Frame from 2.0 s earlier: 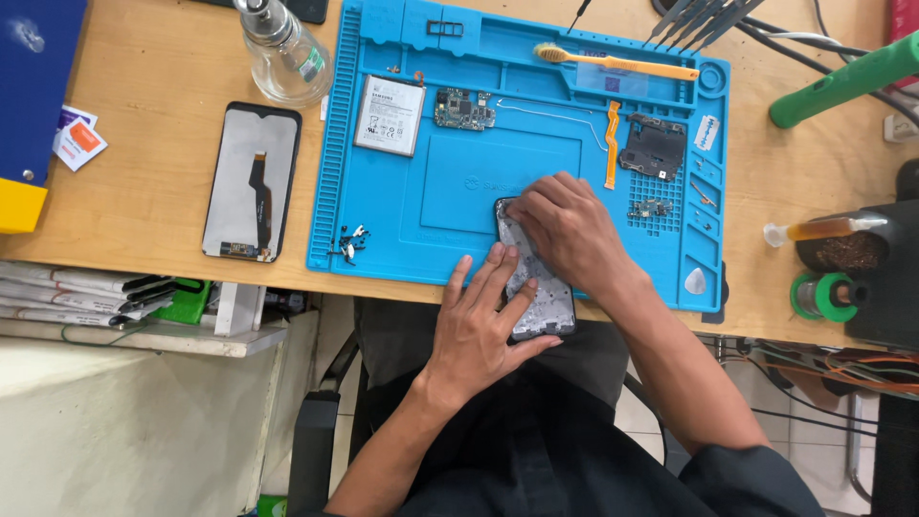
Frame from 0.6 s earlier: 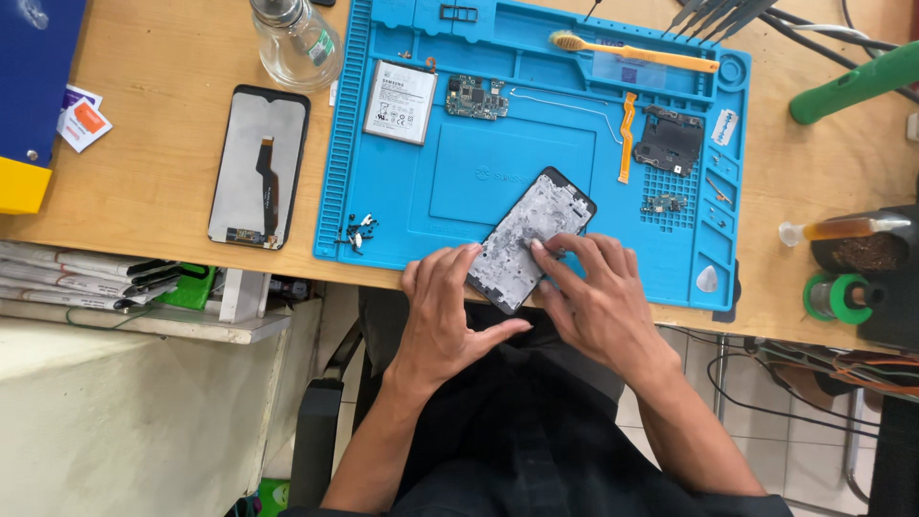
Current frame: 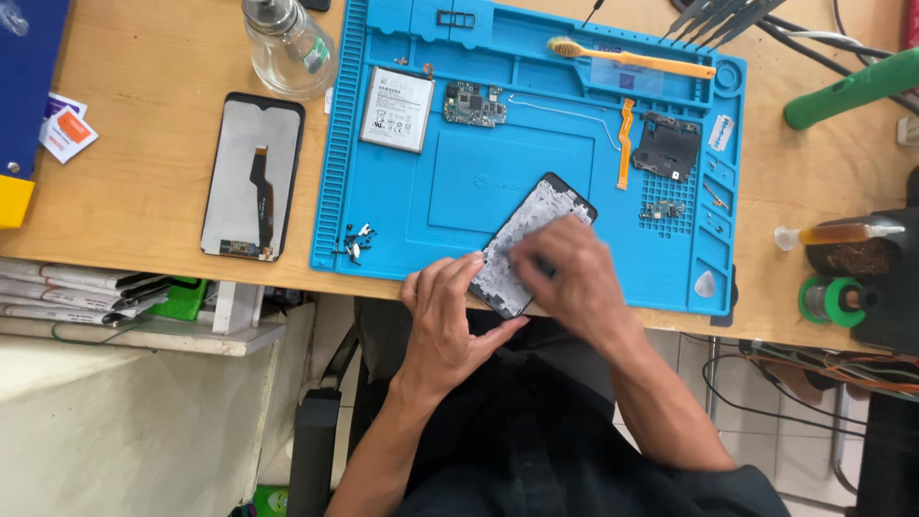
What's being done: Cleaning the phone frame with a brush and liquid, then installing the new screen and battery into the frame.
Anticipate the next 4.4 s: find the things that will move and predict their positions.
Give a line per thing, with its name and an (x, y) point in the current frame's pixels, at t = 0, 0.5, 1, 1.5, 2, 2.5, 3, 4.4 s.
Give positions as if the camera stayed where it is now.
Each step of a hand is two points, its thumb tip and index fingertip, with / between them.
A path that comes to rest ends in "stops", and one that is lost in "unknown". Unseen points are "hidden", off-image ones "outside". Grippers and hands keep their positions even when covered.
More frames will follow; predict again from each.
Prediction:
phone frame with grey adhesive residue: (530, 246) (530, 249) (524, 242) (531, 244) (529, 243) (513, 242) (510, 247) (514, 240)
small grey cleaning cloth: (535, 246) (534, 242) (525, 228) (541, 228) (557, 229) (429, 105) hidden (502, 245)
left hand: (524, 325)/(484, 272) (523, 323)/(484, 271) (524, 324)/(486, 269) (523, 321)/(486, 269) (523, 321)/(485, 270) (502, 311)/(466, 262) (501, 315)/(467, 267) (506, 310)/(461, 258)
right hand: (512, 260)/(515, 265) (547, 255)/(540, 254) (523, 251)/(522, 249) (517, 254)/(521, 258) (563, 241)/(561, 231) (427, 112)/(432, 97) outside (505, 248)/(505, 250)

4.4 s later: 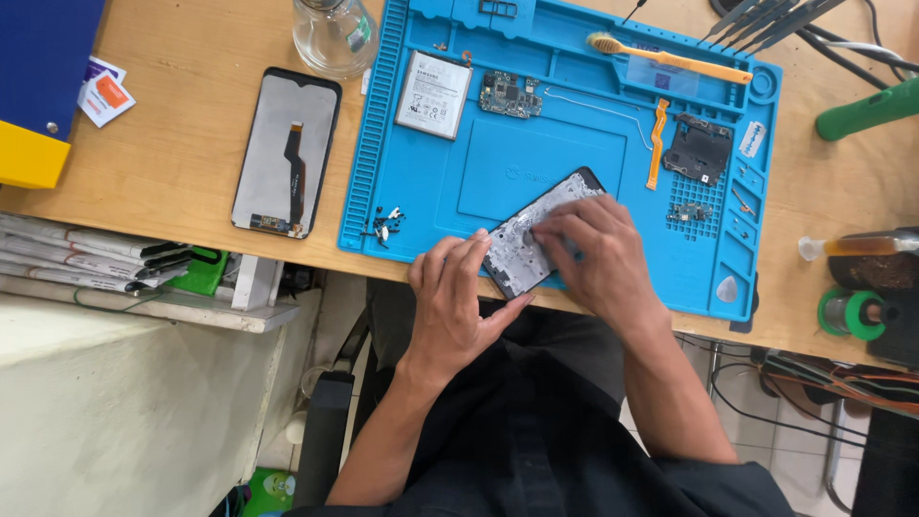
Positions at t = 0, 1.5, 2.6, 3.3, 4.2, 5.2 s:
small grey cleaning cloth: (530, 237) (506, 268) (539, 254) (539, 242) hidden hidden
right hand: (533, 240)/(533, 243) (505, 271)/(513, 259) (544, 254)/(558, 246) (544, 243)/(553, 235) (542, 235)/(544, 236) (548, 226)/(550, 230)

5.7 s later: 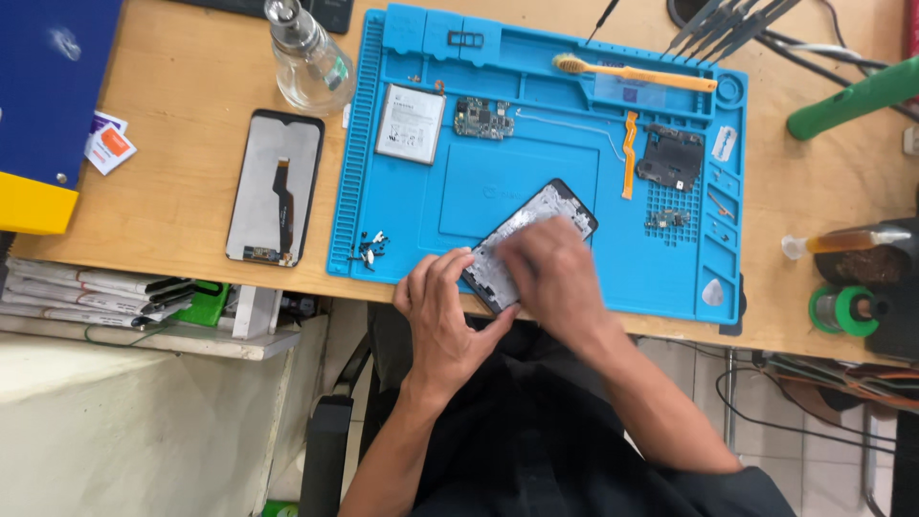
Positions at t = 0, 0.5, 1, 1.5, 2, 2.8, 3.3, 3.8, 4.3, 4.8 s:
phone frame with grey adhesive residue: (527, 247) (525, 243) (533, 246) (539, 255) (537, 259) stops
small grey cleaning cloth: hidden hidden (590, 258) (590, 290) stops
green electric glue remover tool: (859, 98) (859, 98) (859, 98) (870, 85) (866, 221) (564, 425) (566, 422) (566, 423) (568, 422) (573, 416)
left hand: (515, 311)/(473, 265) (517, 309)/(474, 265) (515, 312)/(476, 263) (515, 316)/(484, 263) (512, 321)/(489, 274) (509, 321)/(508, 281) (509, 320)/(512, 281) (509, 322)/(512, 282) (509, 321)/(513, 282) (514, 322)/(523, 278)
right hand: (512, 242)/(514, 246) (512, 243)/(513, 246) (597, 261)/(589, 262) (879, 13)/(911, 64) (893, 279)/(868, 289) (565, 395)/(533, 345) (567, 391)/(537, 341) (565, 389)/(529, 345) (566, 389)/(529, 345) (573, 382)/(538, 338)

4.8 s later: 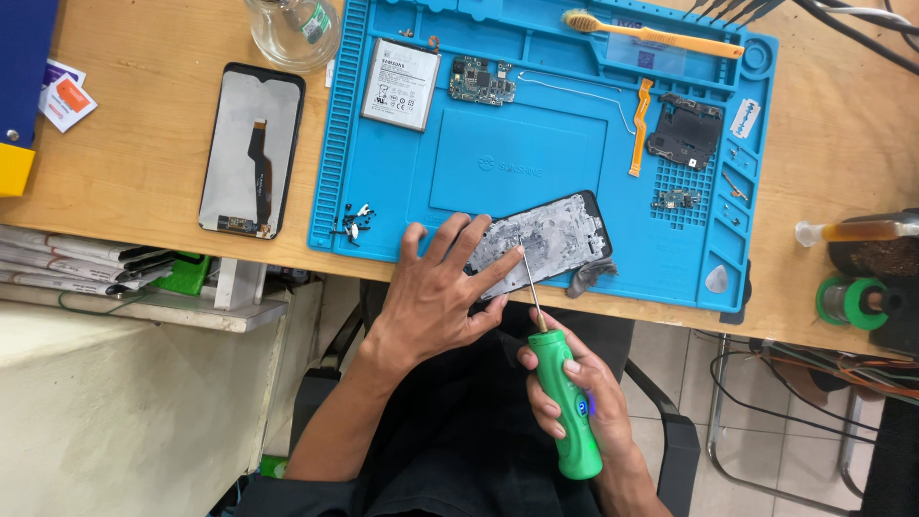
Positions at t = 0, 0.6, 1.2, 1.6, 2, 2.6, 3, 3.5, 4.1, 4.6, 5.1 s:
small grey cleaning cloth: (590, 276) (590, 276) (590, 276) (590, 276) (590, 276) (590, 276) (590, 276) (590, 276) (590, 276) (590, 276) (545, 279)
green electric glue remover tool: (564, 404) (565, 402) (566, 400) (565, 396) (567, 395) (561, 392) (564, 393) (656, 383) (722, 372) outside outside
left hand: (508, 305)/(520, 259) (509, 305)/(521, 257) (509, 305)/(521, 259) (508, 306)/(521, 257) (509, 304)/(519, 257) (507, 304)/(508, 258) (506, 303)/(504, 259) (528, 311)/(525, 242) (569, 276)/(587, 250) (547, 316)/(536, 269) (522, 284)/(513, 252)
right hand: (566, 369)/(533, 321) (567, 368)/(533, 320) (565, 365)/(530, 322) (569, 362)/(568, 340) (568, 362)/(570, 344) (560, 357)/(562, 344) (563, 357)/(562, 344) (680, 372)/(688, 339) (754, 364)/(782, 333) outside (912, 51)/outside

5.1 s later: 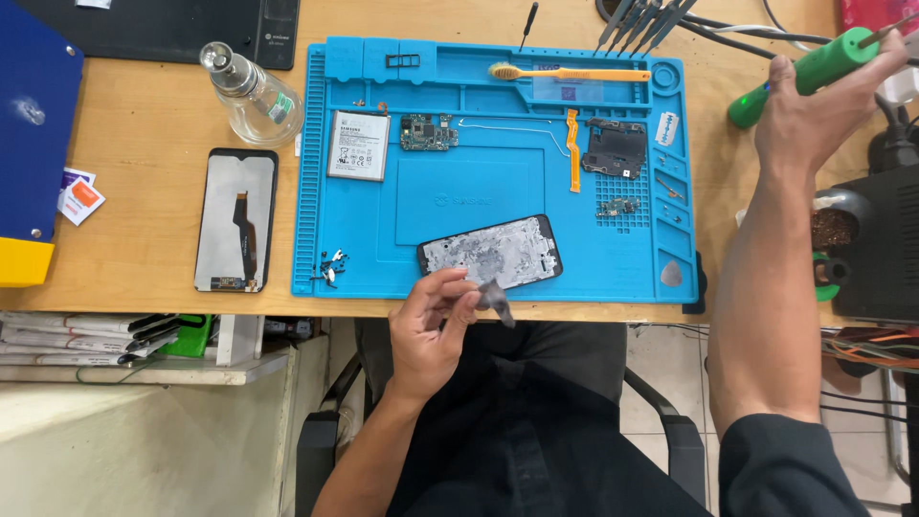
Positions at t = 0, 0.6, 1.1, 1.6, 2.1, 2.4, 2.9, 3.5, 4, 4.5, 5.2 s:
phone frame with grey adhesive residue: (490, 257) (490, 257) (482, 269) (513, 321) (642, 250) (609, 245) (603, 247) (606, 250) (605, 250) (599, 234) (610, 275)
replacement screen with flex cable: (235, 220) (235, 220) (235, 220) (235, 220) (230, 227) (229, 226) (226, 227) (221, 238) (238, 258) (237, 256) (410, 380)
small grey cleaning cloth: (495, 300) (586, 312) (741, 273) stops
green electric glue remover tool: (804, 76) (789, 94) stops
left hand: (476, 308)/(465, 281) (557, 353)/(549, 330) (468, 318)/(452, 255) (525, 371)/(503, 313) (260, 281)/(183, 255) (251, 282)/(200, 264) (260, 287)/(195, 256) (244, 296)/(183, 256) (264, 315)/(229, 306) (270, 319)/(204, 270) (398, 483)/(412, 351)
right hand: (784, 61)/(881, 35) (590, 322)/(600, 318) (759, 291)/(742, 265) (532, 362)/(527, 269) (663, 258)/(638, 240) (648, 252)/(606, 213) (654, 247)/(579, 221) (651, 249)/(578, 223) (651, 247)/(580, 221) (633, 252)/(595, 207) (664, 283)/(581, 246)

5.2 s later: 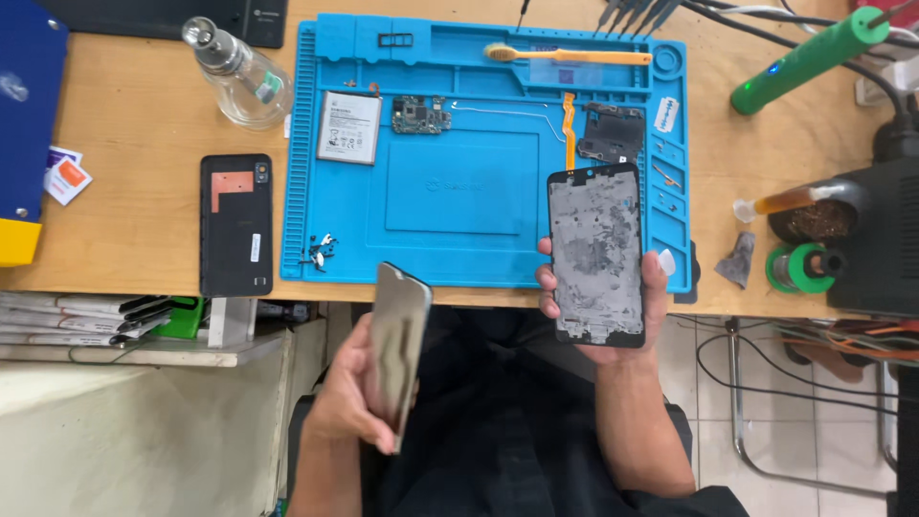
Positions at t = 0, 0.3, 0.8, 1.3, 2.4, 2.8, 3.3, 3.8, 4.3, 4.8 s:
phone frame with grey adhesive residue: (597, 254) (624, 265) (666, 276) (670, 291) (595, 287) (562, 283) (535, 280) (517, 275) (515, 288) (502, 312)
replacement screen with flex cable: (396, 356) (446, 307) (532, 310) (513, 295) (498, 290) (507, 284) (506, 282) (507, 276) (508, 288) hidden
left hand: (381, 456)/(399, 328) (469, 370)/(475, 310) (514, 354)/(533, 302) (499, 345)/(513, 288) (522, 352)/(504, 274) (490, 340)/(498, 264) (506, 345)/(498, 261) (500, 340)/(502, 258) (482, 352)/(518, 267) (492, 317)/(508, 271)
right hand: (652, 263)/(570, 225) (677, 279)/(602, 227) (684, 330)/(637, 249) (661, 367)/(651, 263) (572, 362)/(600, 259) (531, 355)/(587, 251) (507, 356)/(562, 235) (500, 348)/(532, 243) (495, 356)/(524, 268) (486, 356)/(523, 283)

